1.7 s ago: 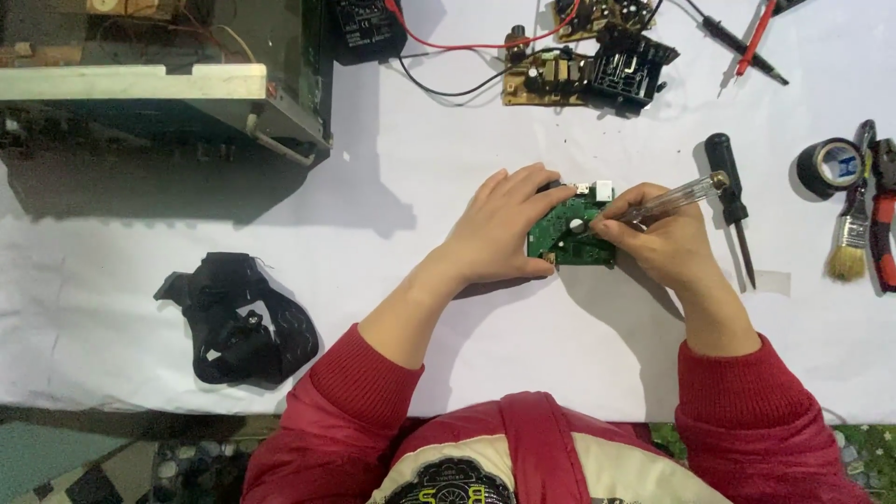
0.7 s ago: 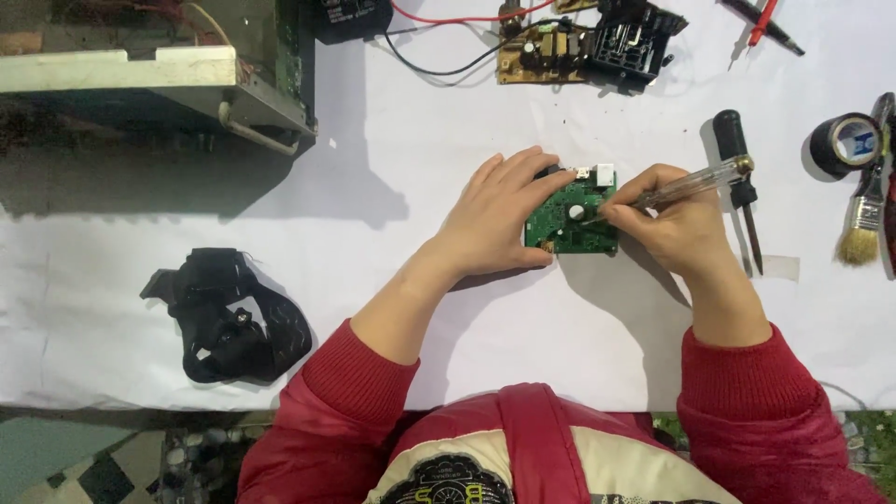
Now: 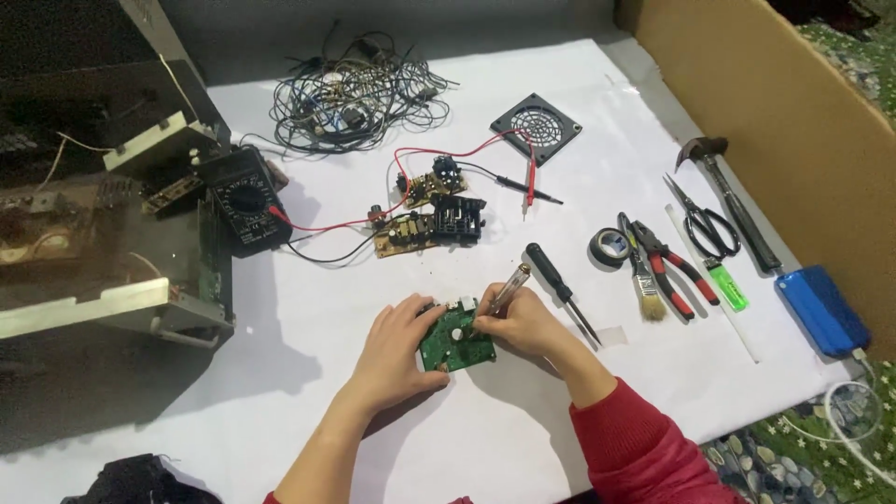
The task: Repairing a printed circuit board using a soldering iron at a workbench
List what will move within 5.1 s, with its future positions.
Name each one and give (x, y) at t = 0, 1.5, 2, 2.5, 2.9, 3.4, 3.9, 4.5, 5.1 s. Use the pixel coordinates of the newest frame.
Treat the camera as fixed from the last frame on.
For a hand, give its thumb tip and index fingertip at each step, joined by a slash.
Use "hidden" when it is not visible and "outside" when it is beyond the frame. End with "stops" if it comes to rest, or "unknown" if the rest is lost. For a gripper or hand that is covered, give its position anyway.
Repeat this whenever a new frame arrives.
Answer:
right hand: (474, 323)/(477, 315) (471, 325)/(473, 318) (470, 322)/(475, 313) (469, 306)/(476, 302) (471, 310)/(479, 305) (471, 310)/(481, 304) (472, 311)/(475, 301) (468, 314)/(468, 306) (464, 322)/(463, 317)

